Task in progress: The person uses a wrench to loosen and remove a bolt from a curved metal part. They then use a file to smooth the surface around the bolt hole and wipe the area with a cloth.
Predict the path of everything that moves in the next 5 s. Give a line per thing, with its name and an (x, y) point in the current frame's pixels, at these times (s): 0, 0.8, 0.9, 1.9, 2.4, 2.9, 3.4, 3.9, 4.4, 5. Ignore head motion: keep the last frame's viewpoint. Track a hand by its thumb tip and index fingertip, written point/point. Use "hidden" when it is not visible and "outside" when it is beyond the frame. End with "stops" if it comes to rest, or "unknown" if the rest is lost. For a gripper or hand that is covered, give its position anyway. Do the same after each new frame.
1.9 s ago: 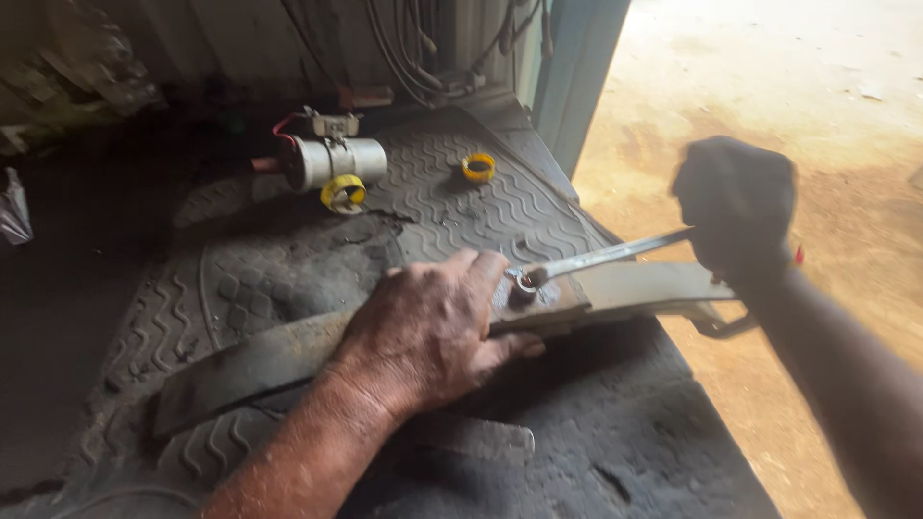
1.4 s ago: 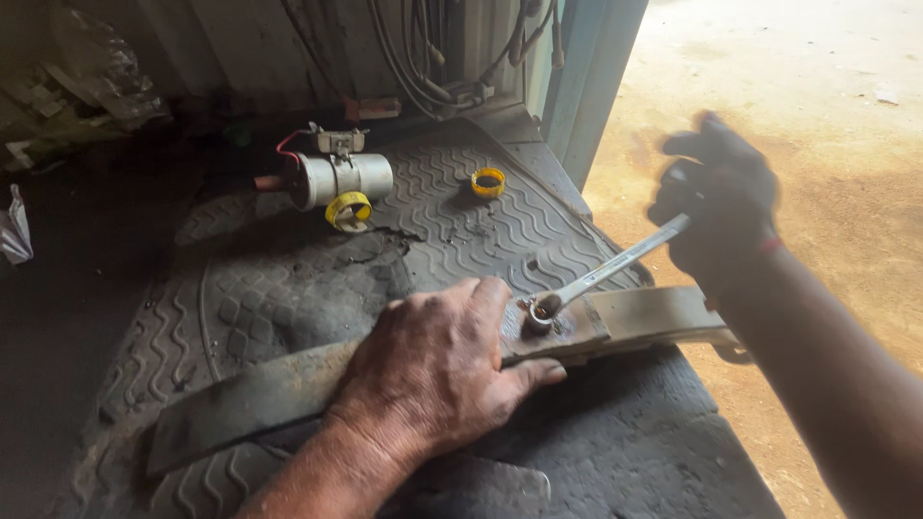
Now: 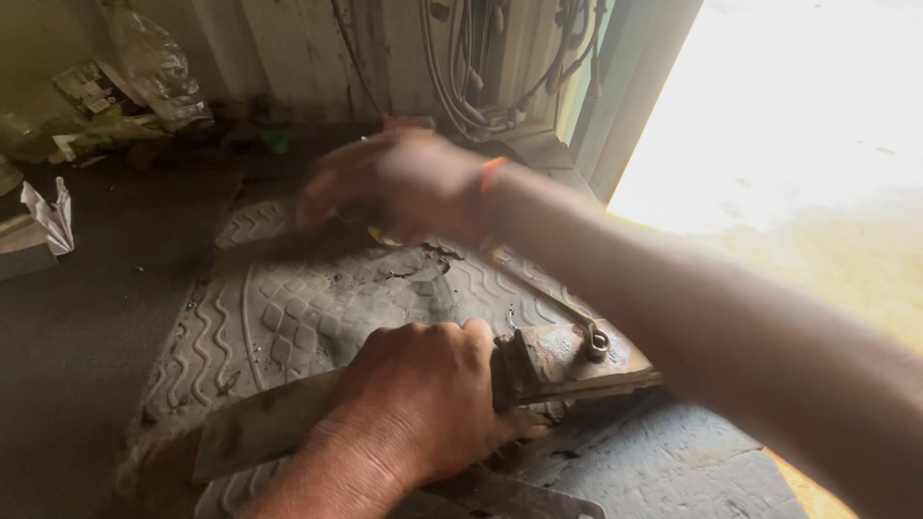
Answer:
silver ring wrench: (526, 284) (530, 357) (539, 390) (681, 316) (515, 290) (629, 419) (652, 278) (538, 343) (706, 385) (499, 286)
curved metal leaf spring: (534, 369) (541, 336) (546, 344) (533, 351) (535, 356) (543, 364) (536, 343) (567, 340) (546, 347) (541, 352)
small dark bolt with nut: (596, 349) (597, 328) (597, 339) (572, 337) (590, 342) (572, 336) (581, 333) (589, 335) stops
left hand: (532, 419)/(462, 363) (450, 372)/(446, 348) (452, 376)/(449, 351) (450, 372)/(450, 361) (461, 374)/(463, 356) (460, 383)/(464, 366) (458, 367)/(459, 354) (464, 368)/(462, 347) (470, 374)/(466, 352) (479, 355)/(472, 341)
right hand: (320, 161)/(318, 205) outside/(314, 434) outside/(356, 493) (781, 238)/(780, 220) (301, 237)/(257, 192) outside (702, 172)/(695, 171) (325, 439)/(289, 424) (827, 328)/(827, 297) (331, 283)/(305, 239)

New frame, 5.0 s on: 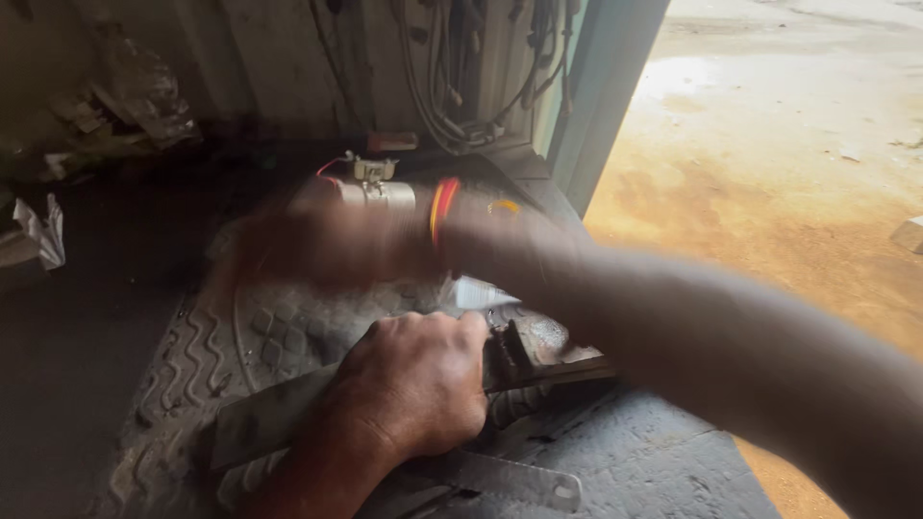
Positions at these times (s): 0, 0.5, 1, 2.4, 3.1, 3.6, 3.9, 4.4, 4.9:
silver ring wrench: (483, 294) (680, 381) (550, 267) (697, 359) (715, 366) (708, 272) (703, 216) (531, 183) (525, 172)
left hand: (466, 363)/(458, 350) (459, 383)/(454, 358) (453, 383)/(455, 363) (456, 378)/(453, 356) (456, 386)/(458, 363) (463, 381)/(464, 358) (460, 383)/(459, 359) (457, 375)/(459, 355) (460, 373)/(462, 355)
right hand: (318, 296)/(291, 253) (771, 409)/(767, 411) (436, 184)/(424, 153) (728, 398)/(704, 359) (733, 385)/(689, 345) (724, 384)/(692, 349) (705, 277)/(686, 250) (501, 180)/(524, 205) (499, 173)/(521, 187)

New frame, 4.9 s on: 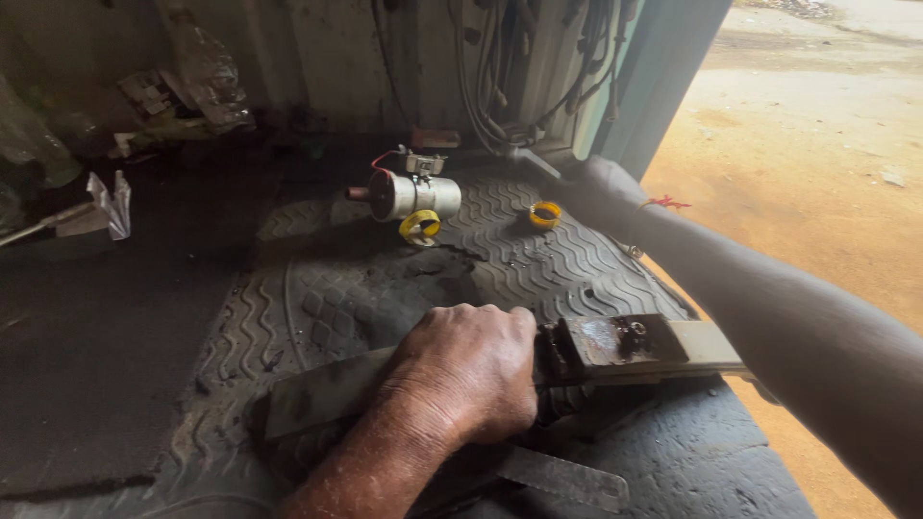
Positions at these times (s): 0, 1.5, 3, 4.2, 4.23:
silver ring wrench: (565, 182) (662, 310) (678, 321) (606, 249) (619, 246)
right hand: (540, 182)/(559, 197) (657, 325)/(649, 321) (689, 332)/(670, 324) (565, 180)/(541, 168) (595, 188)/(578, 181)

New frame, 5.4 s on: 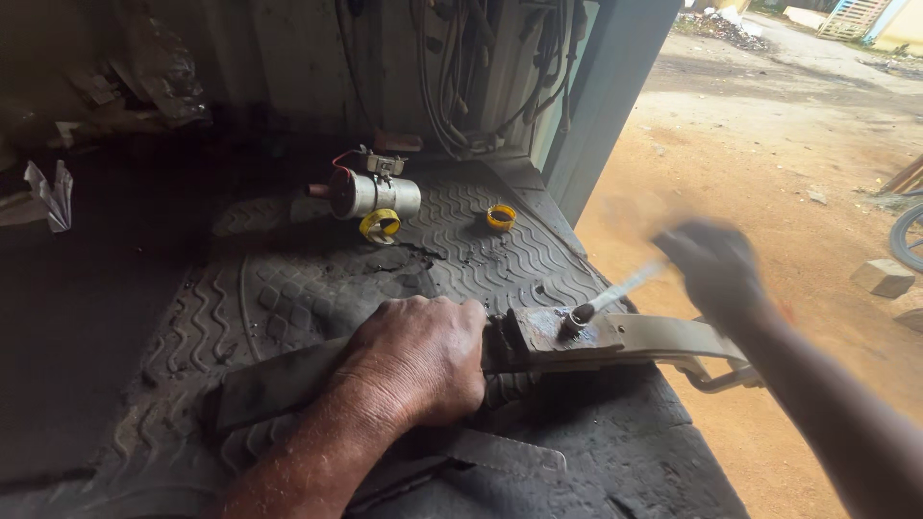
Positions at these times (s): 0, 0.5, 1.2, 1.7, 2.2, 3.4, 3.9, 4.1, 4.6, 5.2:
silver ring wrench: (629, 284) (557, 394) (669, 348) (661, 329) (653, 310) (679, 358) (583, 292) (533, 257) (668, 308) (654, 315)
left hand: (456, 363)/(456, 342) (461, 361)/(459, 339) (461, 363)/(460, 347) (460, 363)/(453, 342) (447, 360)/(450, 344) (466, 359)/(468, 342) (486, 353)/(468, 330) (467, 356)/(463, 335) (461, 362)/(466, 348) (470, 364)/(467, 345)
right hand: (671, 257)/(652, 238) (557, 508)/(506, 464) (762, 380)/(745, 365) (452, 415)/(400, 382) (700, 294)/(689, 279) (774, 419)/(759, 379) (449, 430)/(428, 425) (434, 185)/(397, 172) (737, 429)/(734, 427) (631, 317)/(631, 318)

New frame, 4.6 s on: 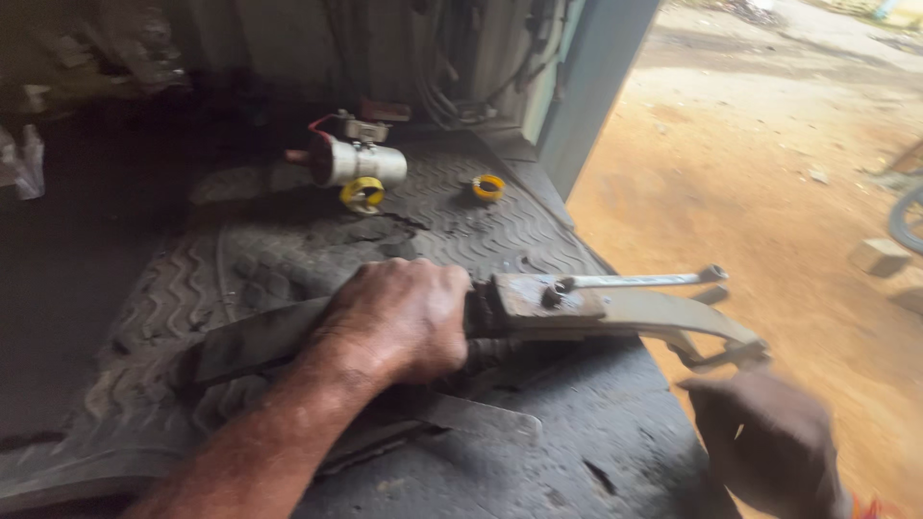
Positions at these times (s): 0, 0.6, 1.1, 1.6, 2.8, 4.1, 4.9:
silver ring wrench: (642, 281) (627, 288) (661, 363) (607, 383) (636, 267) (565, 234) (658, 338)
right hand: (702, 397)/(699, 395) (605, 289)/(605, 291) (644, 310)/(642, 364) (603, 326)/(581, 344) (672, 242)/(660, 241) (554, 189)/(539, 158) (711, 391)/(710, 357)

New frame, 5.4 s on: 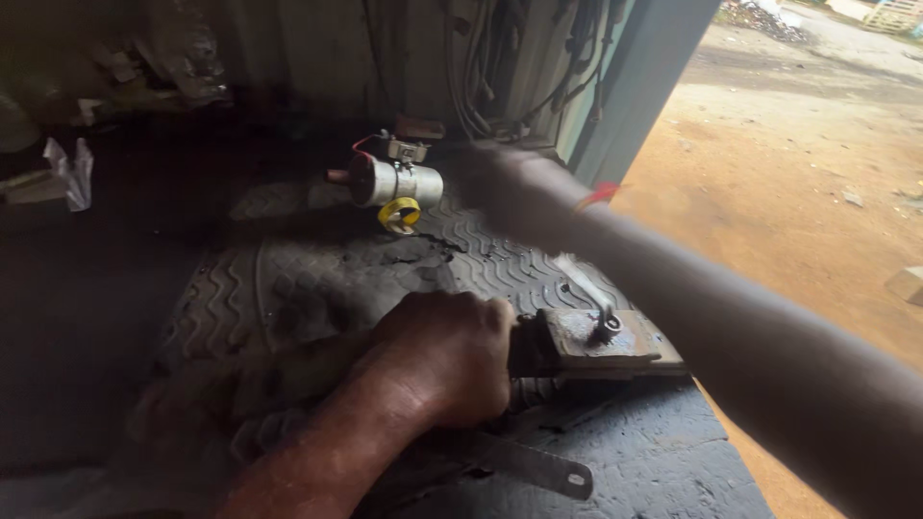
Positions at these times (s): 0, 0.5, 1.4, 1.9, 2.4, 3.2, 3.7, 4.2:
silver ring wrench: (574, 274) (658, 404) (659, 306) (595, 267) (664, 421) (656, 333) (652, 291) (592, 381)
curved metal leaf spring: (557, 343) (543, 349) (544, 343) (556, 345) (551, 353) (521, 348) (532, 348) (542, 349)
left hand: (481, 366)/(487, 341) (472, 373)/(469, 350) (461, 375)/(462, 354) (503, 388)/(456, 335) (499, 404)/(447, 351) (425, 301)/(402, 321) (408, 304)/(388, 330) (422, 307)/(401, 330)
right hand: (474, 213)/(463, 189) (684, 503)/(696, 498) (713, 270)/(713, 252) (534, 191)/(526, 180) outside (522, 425)/(465, 362) (727, 273)/(700, 286) outside/(516, 484)

